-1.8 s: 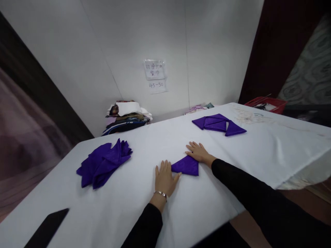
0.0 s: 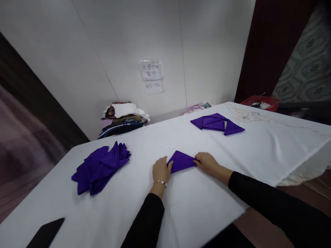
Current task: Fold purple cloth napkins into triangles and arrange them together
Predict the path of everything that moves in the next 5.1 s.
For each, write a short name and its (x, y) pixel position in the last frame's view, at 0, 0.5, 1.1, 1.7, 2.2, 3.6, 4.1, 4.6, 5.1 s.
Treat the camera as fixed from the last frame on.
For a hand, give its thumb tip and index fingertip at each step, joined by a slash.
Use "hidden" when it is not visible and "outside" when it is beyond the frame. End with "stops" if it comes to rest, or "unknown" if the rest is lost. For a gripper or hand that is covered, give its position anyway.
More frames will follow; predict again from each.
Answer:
purple cloth napkin: (180, 162) (179, 163) (180, 161) (182, 161) (177, 145) (175, 158) (182, 162) (184, 164) (184, 165)
left hand: (172, 161)/(168, 157) (181, 171)/(179, 158) (184, 170)/(178, 158) (182, 169)/(176, 158) (171, 156)/(178, 154) (173, 160)/(170, 155) (167, 158)/(160, 152) (168, 160)/(169, 158) (167, 162)/(167, 158)
right hand: (194, 161)/(195, 161) (174, 172)/(170, 158) (194, 165)/(190, 154) (178, 158)/(176, 150) (180, 149)/(179, 149) (191, 153)/(194, 146) (195, 153)/(198, 144) (198, 155)/(198, 147) (197, 156)/(195, 149)

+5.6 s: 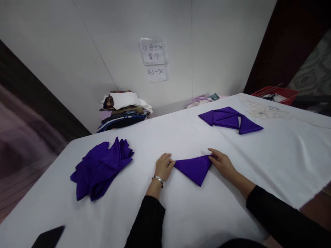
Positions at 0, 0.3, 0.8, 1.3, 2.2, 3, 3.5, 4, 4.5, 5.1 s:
purple cloth napkin: (195, 169) (196, 168) (195, 167) (197, 168) (194, 166) (200, 176) (202, 179) (203, 180) (203, 179) (202, 178)
left hand: (174, 162)/(174, 165) (175, 160)/(174, 163) (173, 159)/(173, 161) (189, 163)/(188, 155) (196, 172)/(193, 158) (202, 177)/(192, 162) (197, 167)/(196, 162) (204, 173)/(202, 159) (212, 182)/(206, 164) (214, 185)/(205, 166)
right hand: (210, 157)/(207, 149) (211, 158)/(208, 150) (212, 158)/(207, 153) (212, 158)/(209, 156) (196, 180)/(190, 160) (207, 160)/(208, 161) (202, 160)/(203, 161) (203, 160)/(202, 157) (205, 157)/(200, 151) (205, 156)/(201, 150)

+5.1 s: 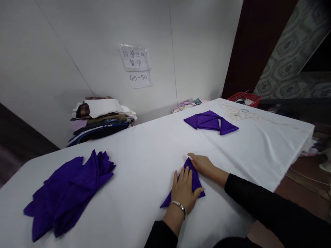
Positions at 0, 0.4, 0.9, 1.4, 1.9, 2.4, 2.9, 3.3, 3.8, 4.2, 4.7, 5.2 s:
purple cloth napkin: (191, 183) (192, 185) (190, 181) (186, 177) (213, 141) (209, 136) stops
left hand: (203, 188)/(193, 170) (202, 188)/(193, 169) (192, 181)/(188, 170) (181, 176)/(180, 165) (179, 176)/(178, 167) stops
right hand: (192, 160)/(188, 154) (187, 176)/(181, 161) (188, 165)/(182, 156) (196, 164)/(195, 162) (225, 140)/(227, 140) (221, 136)/(223, 134) (221, 133)/(223, 133) (225, 130)/(225, 134) (226, 133)/(216, 131) (228, 133)/(219, 132) (225, 138)/(218, 131) (220, 134)/(217, 134)

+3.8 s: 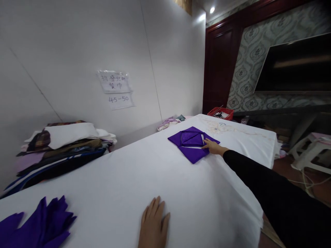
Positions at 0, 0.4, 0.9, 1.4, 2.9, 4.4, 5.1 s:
right hand: (211, 149)/(202, 148) (212, 149)/(204, 149) (210, 155)/(202, 148) (205, 152)/(202, 152) (177, 146)/(177, 143) (191, 164)/(189, 156) (200, 161)/(200, 152)

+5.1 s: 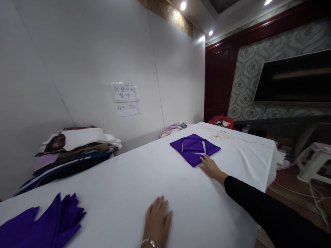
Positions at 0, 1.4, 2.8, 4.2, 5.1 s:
purple cloth napkin: hidden outside (145, 223) (146, 231) (151, 230)
left hand: (168, 213)/(168, 201) outside (183, 232)/(177, 237) unknown
right hand: (201, 165)/(200, 157) outside (165, 209)/(161, 197) outside outside

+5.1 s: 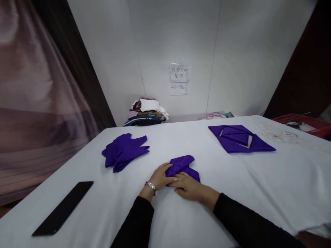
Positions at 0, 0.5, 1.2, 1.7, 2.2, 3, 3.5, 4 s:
purple cloth napkin: (181, 168) (172, 165) (168, 165) (169, 166) (170, 169) (180, 159) (181, 173) (183, 174)
left hand: (175, 179)/(173, 165) (159, 161)/(160, 168) (159, 161)/(156, 157) (164, 161)/(167, 163) (157, 157)/(165, 157) (134, 164)/(131, 160) (140, 170)/(139, 170) (159, 156)/(161, 156)
right hand: (177, 192)/(167, 188) (182, 184)/(173, 172) (187, 169)/(182, 170) (185, 172)/(183, 163) (186, 168)/(188, 154) (222, 155)/(223, 150) (221, 161)/(217, 159) (201, 151)/(199, 153)

